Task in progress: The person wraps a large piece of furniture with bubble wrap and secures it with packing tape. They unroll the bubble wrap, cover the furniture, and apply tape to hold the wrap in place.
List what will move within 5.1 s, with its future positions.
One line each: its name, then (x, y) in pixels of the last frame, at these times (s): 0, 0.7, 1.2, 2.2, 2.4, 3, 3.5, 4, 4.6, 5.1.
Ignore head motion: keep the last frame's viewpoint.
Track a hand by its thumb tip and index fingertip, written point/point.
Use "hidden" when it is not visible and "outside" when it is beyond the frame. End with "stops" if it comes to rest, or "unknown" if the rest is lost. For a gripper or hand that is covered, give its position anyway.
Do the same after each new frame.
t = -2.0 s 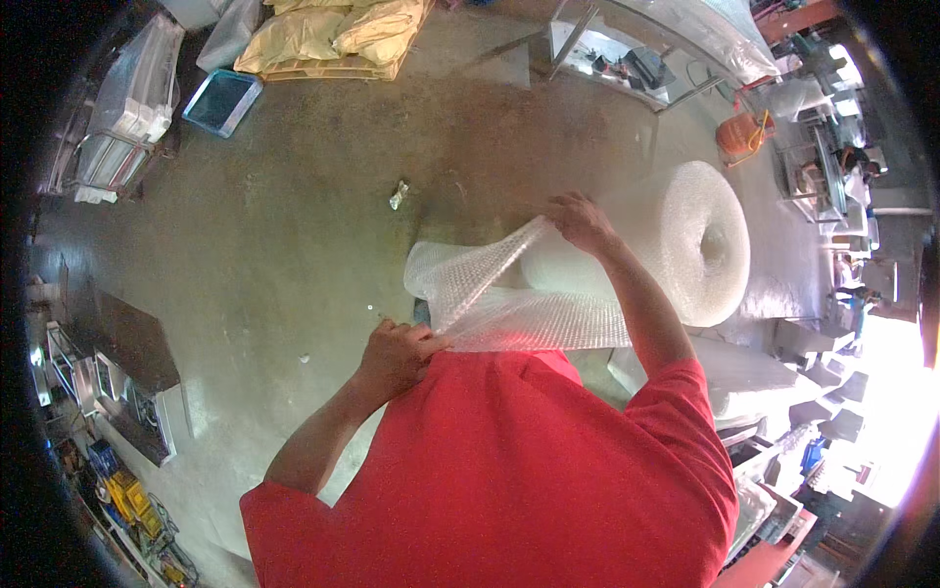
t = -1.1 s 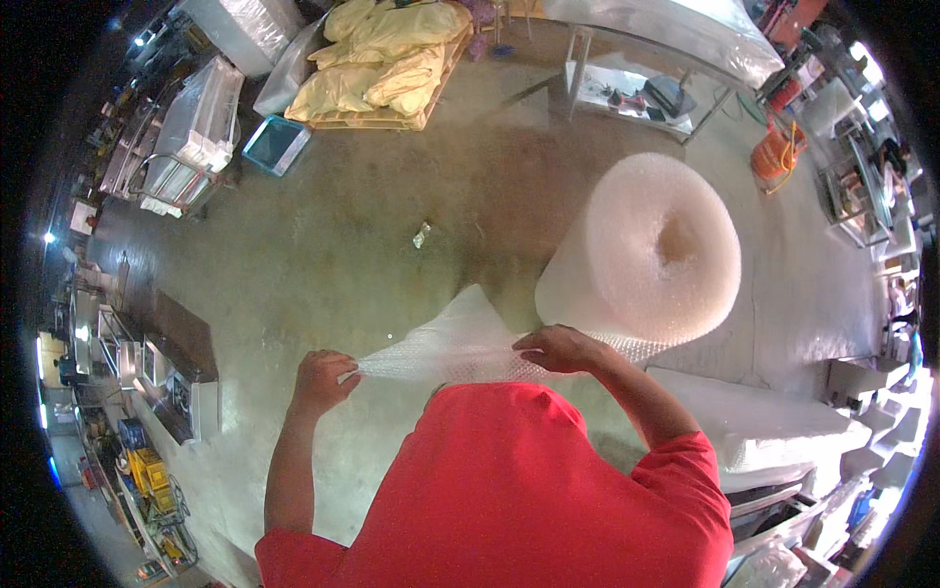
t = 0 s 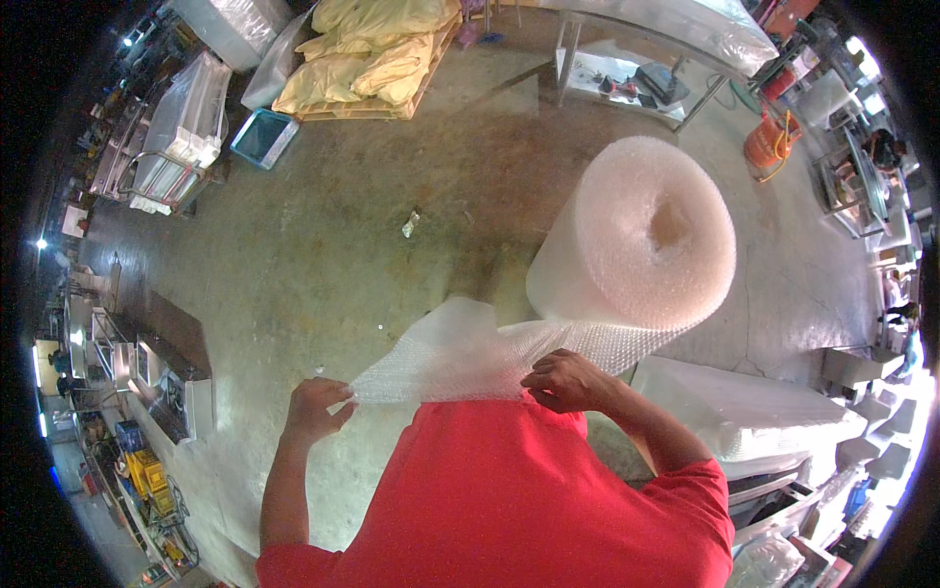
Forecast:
large bubble wrap roll: (636, 238) (636, 238) (631, 234) (643, 216) (633, 216) (597, 285) (667, 317) stops
bubble wrap sheet: (448, 360) (445, 354) (462, 302) (486, 175) (497, 200) (490, 284) (497, 295) (504, 276) (506, 260) (505, 253)
left hand: (351, 406)/(349, 395) (352, 375)/(350, 366) (355, 298)/(358, 288) (435, 196)/(441, 188) (457, 262)/(467, 255) (449, 389)/(449, 388) (462, 363)/(462, 359) (481, 240)/(480, 233) (488, 212)/(484, 203) (486, 215)/(481, 206)
right hand: (536, 394)/(526, 386) (534, 393)/(534, 380) (559, 306)/(559, 287) (606, 260)/(604, 246) (612, 290)/(608, 276) (529, 397)/(530, 388) (518, 393)/(520, 385) (517, 392)/(519, 386) (537, 231)/(545, 231) (541, 196)/(545, 197)

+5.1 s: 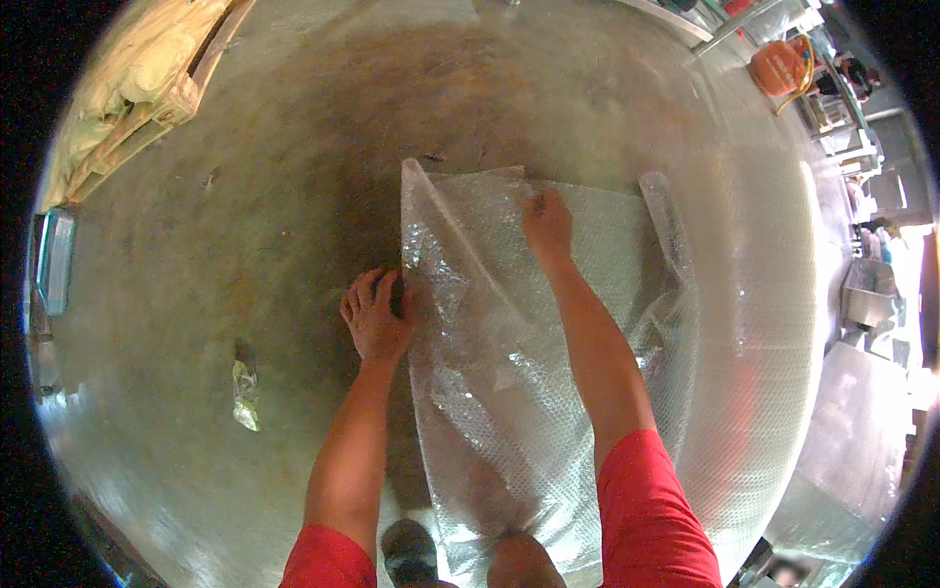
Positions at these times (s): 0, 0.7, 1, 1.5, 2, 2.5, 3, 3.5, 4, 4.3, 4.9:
bubble wrap sheet: (485, 367) (489, 348) (488, 344) (495, 365) (452, 354) (521, 475) stops
left hand: (408, 295)/(389, 274) (391, 296)/(382, 271) (387, 296)/(389, 267) (395, 283)/(381, 258) (377, 245)/(373, 216) outside outside outside outside outside (553, 587)/(554, 578)
right hand: (528, 200)/(534, 199) (557, 207)/(567, 202) (529, 285)/(556, 251) (567, 523)/(570, 516) outside outside outside outside outside outside outside

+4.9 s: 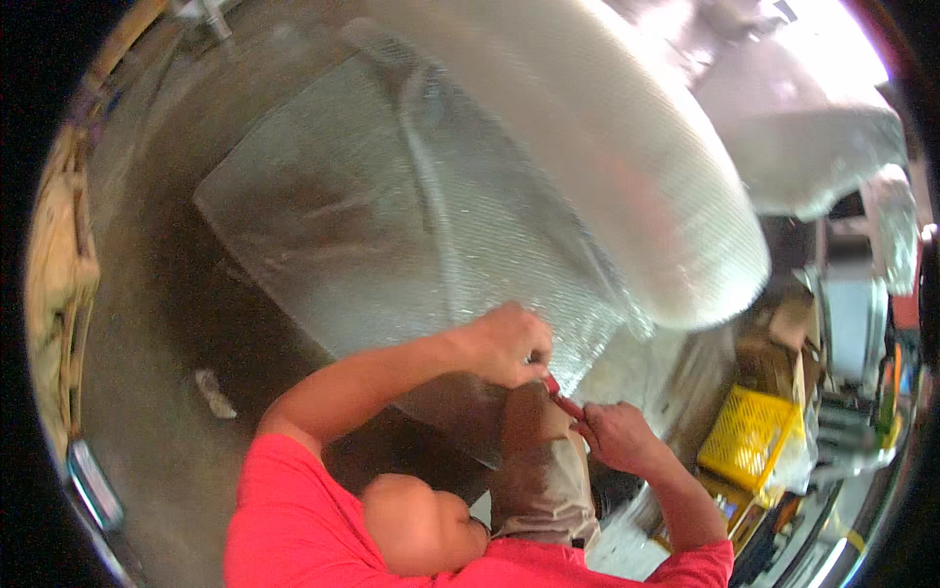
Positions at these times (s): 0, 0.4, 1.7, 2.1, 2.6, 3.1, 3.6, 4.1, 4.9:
bubble wrap sheet: (338, 265) (330, 258) (299, 225) (335, 245) (332, 254) (329, 262) (326, 271) (340, 402) (357, 409)
small red-handled knife: (564, 401) (459, 177) (297, 117) (321, 136) (545, 333) (643, 407) (367, 144) hidden hidden
left hand: (540, 373)/(535, 363) (328, 140)/(312, 129) (290, 148)/(279, 126) (284, 142)/(274, 127) unknown
right hand: (576, 427)/(591, 422) (457, 214)/(459, 213) (302, 125)/(308, 126) (334, 147)/(339, 143) (545, 341)/(557, 337) (641, 421)/(648, 419) (360, 158)/(381, 140) (366, 143)/(385, 127) (569, 274)/(579, 267)

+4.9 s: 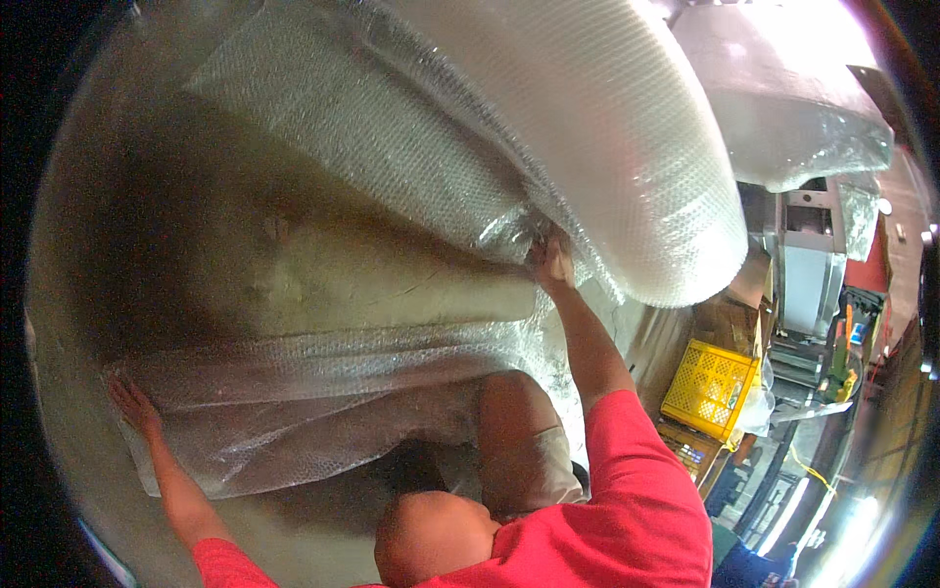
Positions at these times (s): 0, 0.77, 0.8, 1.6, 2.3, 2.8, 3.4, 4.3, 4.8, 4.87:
large bubble wrap roll: (602, 125) (556, 67) (556, 66) (475, 166) (797, 318) (870, 368) hidden hidden hidden hidden
bubble wrap sheet: (323, 404) (332, 395) (332, 393) (321, 444) outside outside hidden hidden hidden hidden
small red-handled knife: hidden (703, 231) (723, 211) (683, 356) (895, 340) (911, 393) hidden hidden hidden hidden
left hand: (133, 383)/(114, 372) (354, 430)/(318, 382) (357, 426)/(319, 381) (366, 443)/(335, 437) outside outside unknown
right hand: (537, 243)/(546, 235) (672, 237)/(673, 242) (694, 218)/(696, 223) (654, 367)/(660, 348) (888, 355)/(887, 333) (893, 436)/(899, 411) unknown

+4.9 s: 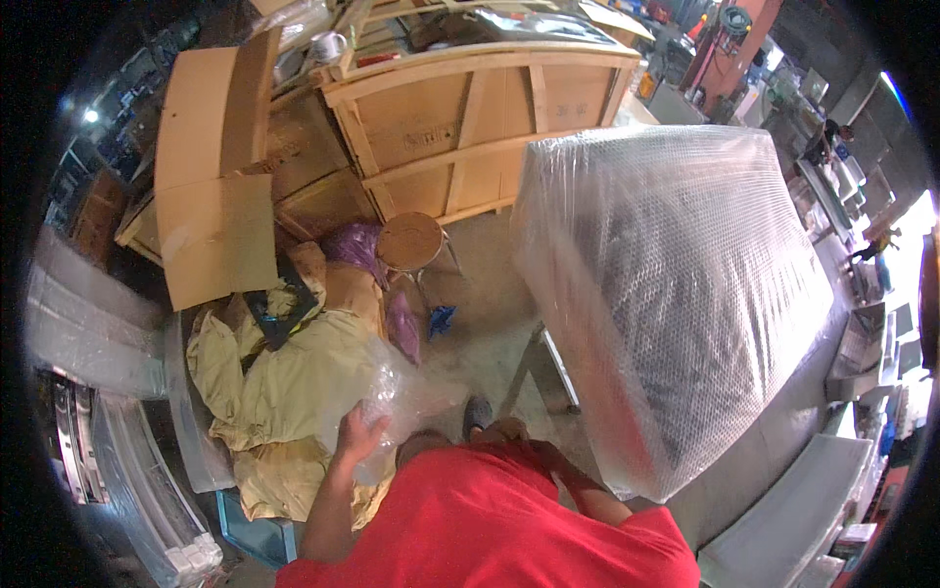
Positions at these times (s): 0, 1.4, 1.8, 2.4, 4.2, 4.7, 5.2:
bubble wrap sheet: (382, 400) (538, 173) (574, 158) (654, 147) (724, 96) (650, 164) (656, 183)
left hand: (384, 419)/(373, 404) (535, 174)/(540, 174) (578, 168)/(587, 172) (647, 122)/(654, 133) (755, 17)/(756, 14) (732, 140)/(738, 140) (759, 165)/(765, 166)
right hand: (522, 455)/(522, 449) (511, 279)/(507, 291) (525, 252)/(514, 261) (592, 215)/(582, 228) (597, 200)/(602, 206) (506, 226)/(503, 230) (480, 267)/(456, 277)

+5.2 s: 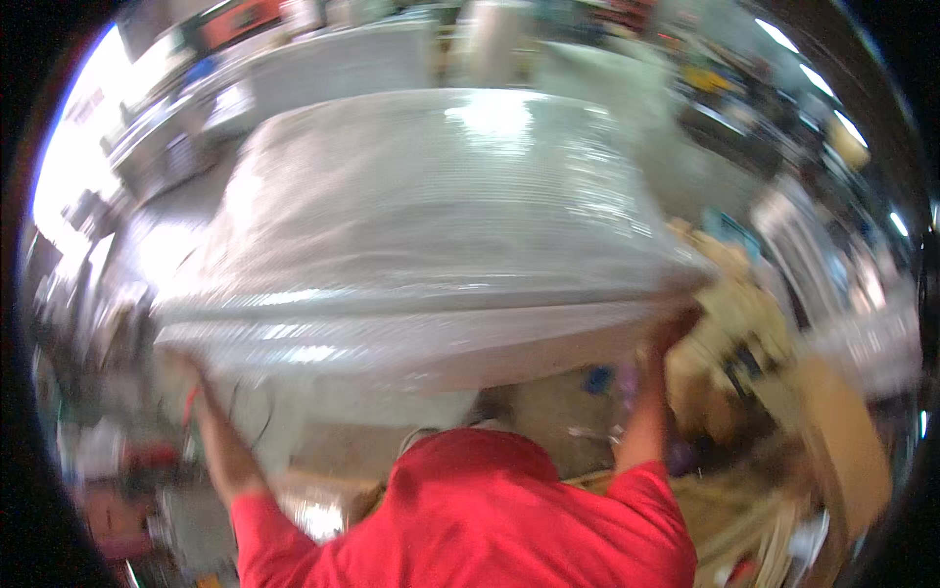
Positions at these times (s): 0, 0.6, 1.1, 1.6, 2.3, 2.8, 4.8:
bubble wrap sheet: (433, 350) (372, 333) (471, 331) (408, 328) (397, 323) (509, 306) (493, 291)
left hand: (170, 333)/(160, 330) (182, 320)/(190, 317) (173, 322)/(169, 315) (173, 331)/(167, 330) (189, 330)/(179, 323) (299, 201)/(295, 186) (211, 211)/(200, 206)
right hand: (668, 299)/(684, 294) (697, 269)/(715, 272) (708, 314)/(703, 304) (717, 297)/(715, 300) (701, 299)/(705, 300) (674, 284)/(674, 279) (743, 549)/(749, 556)

